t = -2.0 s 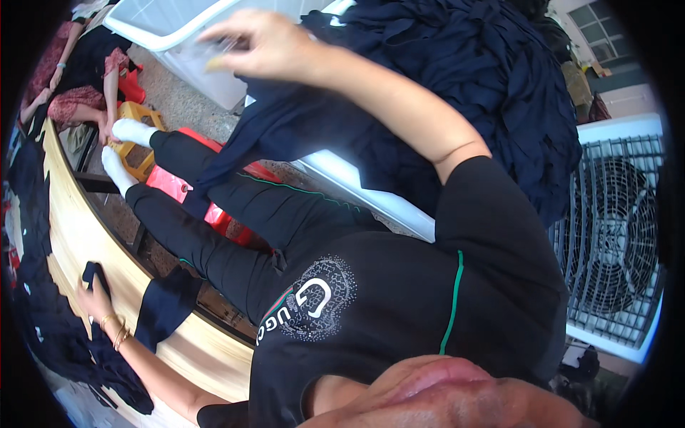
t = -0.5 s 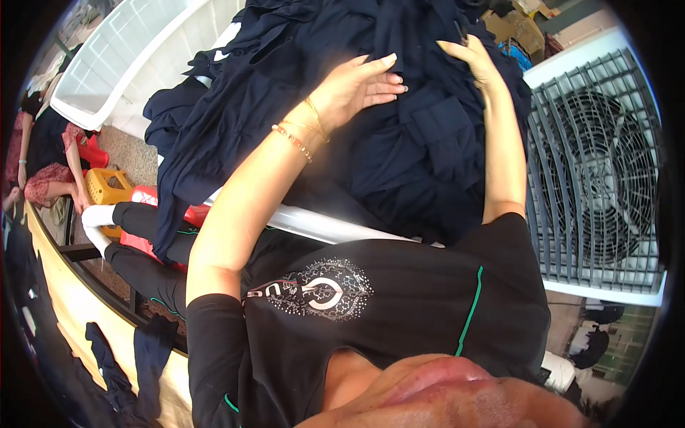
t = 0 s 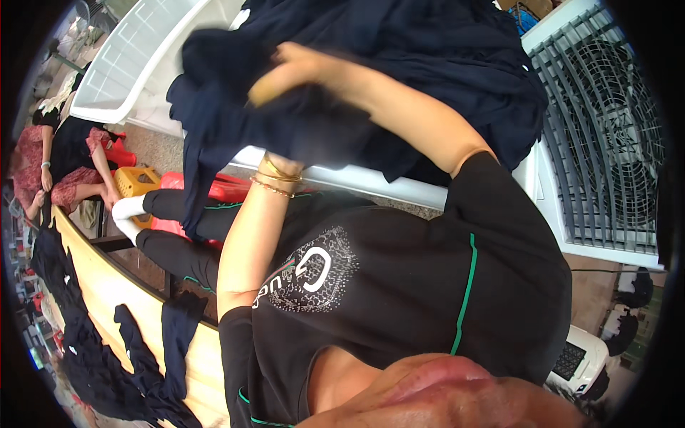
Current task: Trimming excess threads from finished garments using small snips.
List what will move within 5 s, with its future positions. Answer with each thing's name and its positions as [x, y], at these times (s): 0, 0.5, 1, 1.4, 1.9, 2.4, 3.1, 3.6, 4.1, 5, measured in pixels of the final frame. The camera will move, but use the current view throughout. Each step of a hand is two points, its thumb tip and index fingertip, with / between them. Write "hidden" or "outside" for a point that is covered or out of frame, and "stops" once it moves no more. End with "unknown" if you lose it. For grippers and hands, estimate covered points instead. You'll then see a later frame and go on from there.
small black thread snips: [276, 59] [115, 298] hidden hidden hidden hidden hidden hidden hidden hidden
small bundle of navy garments: [268, 96] [163, 308] [228, 240] [206, 253] [206, 253] [206, 253] [206, 253] hidden hidden hidden
large bundle of navy garments: [428, 59] [428, 59] [428, 59] [428, 59] [394, 13] [415, 4] [300, 42] [153, 321] [173, 310] [191, 237]
left hand: [260, 96]/[295, 81] [202, 272]/[209, 259] [266, 300]/[265, 289] [279, 135]/[270, 89] [384, 19]/outside [373, 30]/[364, 5] [251, 169]/[214, 100] [158, 321]/[127, 299] [199, 320]/[188, 312] [150, 238]/[148, 230]
right hand: [252, 92]/[237, 92] [148, 344]/[140, 331] [119, 188]/[127, 172] outside outside outside outside unknown

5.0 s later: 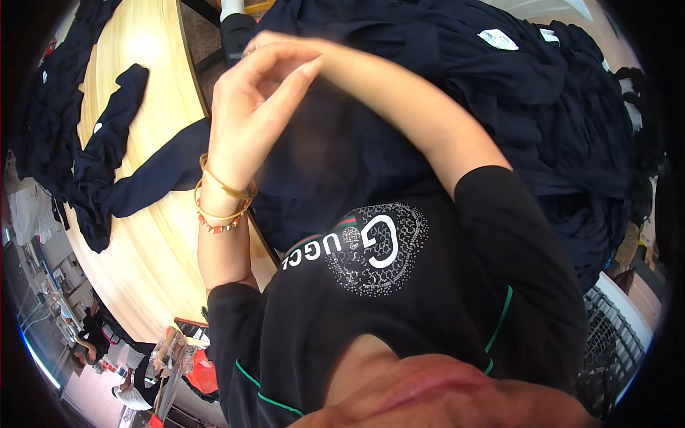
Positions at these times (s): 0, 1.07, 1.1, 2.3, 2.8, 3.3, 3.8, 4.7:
large bundle of navy garments: [353, 128] [436, 103] [418, 96] [306, 194] stops
left hand: [304, 68]/[305, 54] [366, 23]/[374, 0] [340, 19]/outside [471, 93]/[468, 52] [513, 156]/[538, 135] [246, 33]/[278, 4] [440, 93]/[450, 39] [97, 56]/[112, 34]
right hand: [241, 69]/[237, 60] [478, 27]/[479, 20] [463, 16]/[463, 8] [613, 146]/[628, 160] [609, 194]/[611, 194] [640, 197]/[639, 190] unknown

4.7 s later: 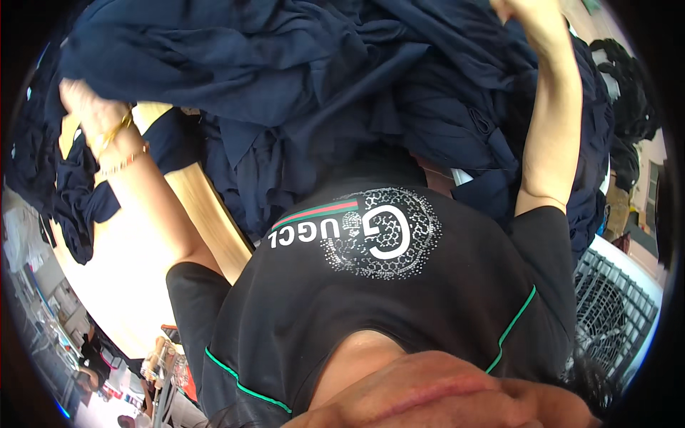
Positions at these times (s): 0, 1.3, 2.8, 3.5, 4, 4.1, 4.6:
navy long-sleeved garment: [278, 59] outside [246, 54] [261, 60] [264, 60] stops
left hand: [75, 51]/[90, 30] outside [210, 28]/[218, 10] [231, 32]/[245, 14] [215, 42]/[229, 26] [216, 42]/[229, 26] [223, 39]/[236, 23]

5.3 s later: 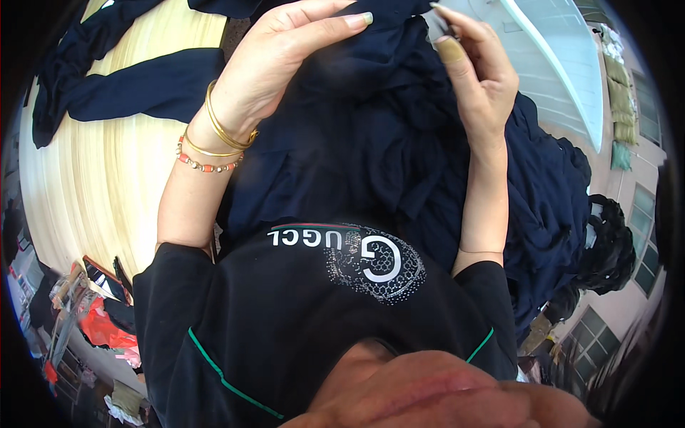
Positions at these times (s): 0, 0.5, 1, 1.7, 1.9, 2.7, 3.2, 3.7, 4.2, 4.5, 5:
small black thread snips: [444, 27] [423, 40] [449, 37] [449, 36] [402, 40] hidden hidden hidden [527, 34] [525, 57] [521, 82]
navy long-sleeved garment: [375, 59] [372, 68] [381, 77] [377, 60] [361, 71] [157, 13] [152, 72] stops
navy long-sleeved garment: hidden hidden hidden hidden hidden hidden hidden [415, 136] [394, 104] [407, 49] [384, 94]
left hand: [332, 23]/[350, 10] [354, 37]/[373, 19] [359, 46]/[375, 29] [350, 28]/[369, 32] [332, 32]/[347, 20] unknown
right hand: [425, 38]/[435, 10] [409, 51]/[418, 14] [431, 49]/[437, 13] [423, 37]/[432, 7] [393, 58]/[394, 19] [488, 33]/[487, 13] [506, 31]/[504, 12] [524, 25]/outside [515, 37]/[517, 11] [568, 122]/[586, 91] [547, 63]/[536, 51]

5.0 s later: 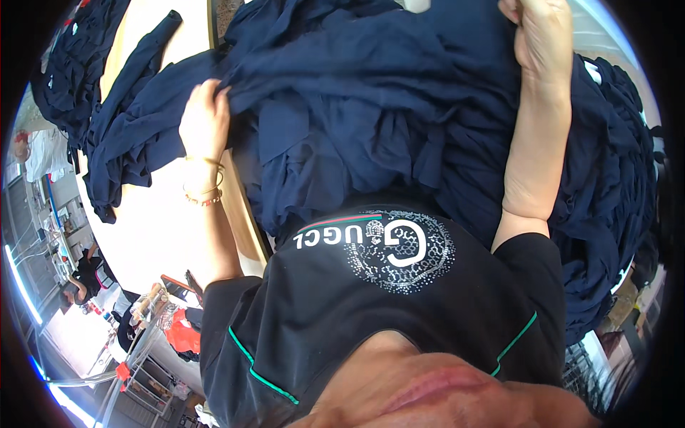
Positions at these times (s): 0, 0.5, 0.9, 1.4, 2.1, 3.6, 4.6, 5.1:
small black thread snips: outside [502, 7] [485, 7] outside [414, 0] outside [380, 22] [365, 29]
navy long-sleeved garment: [364, 64] [452, 62] [427, 37] [415, 42] [416, 51] hidden [354, 64] [345, 76]
left hand: [221, 92]/[216, 81] [450, 45]/[428, 31] [370, 12]/outside [376, 30]/[377, 1] [382, 20]/[398, 7] unknown
right hand: outside outside outside [416, 4]/outside [414, 13]/outside outside [375, 39]/outside [375, 42]/[349, 17]

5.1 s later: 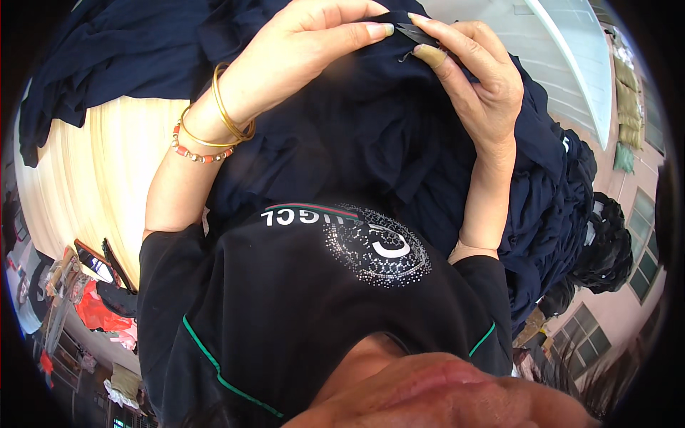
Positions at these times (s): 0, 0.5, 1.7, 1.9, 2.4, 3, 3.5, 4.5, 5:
small black thread snips: [422, 36] [480, 46] [416, 30] [418, 29] [489, 36] [514, 33] hidden hidden hidden
navy long-sleeved garment: [96, 66] [96, 66] [96, 66] [96, 66] [96, 66] [96, 66] [103, 71] [114, 103] [114, 103]
navy long-sleeved garment: [375, 70] [392, 52] [381, 74] [394, 72] [147, 22] [109, 29] [93, 32] [93, 53] [93, 53]
left hand: [376, 33]/[393, 35] [356, 9]/outside [367, 28]/[387, 26] [367, 28]/[389, 25] unknown
right hand: [421, 52]/[417, 18] [451, 40]/[451, 20] [415, 45]/[417, 9] [417, 42]/[420, 9] [477, 40]/[491, 12] [506, 41]/[513, 20] [491, 34]/[497, 14] [511, 41]/[512, 23] [469, 38]/[467, 22]

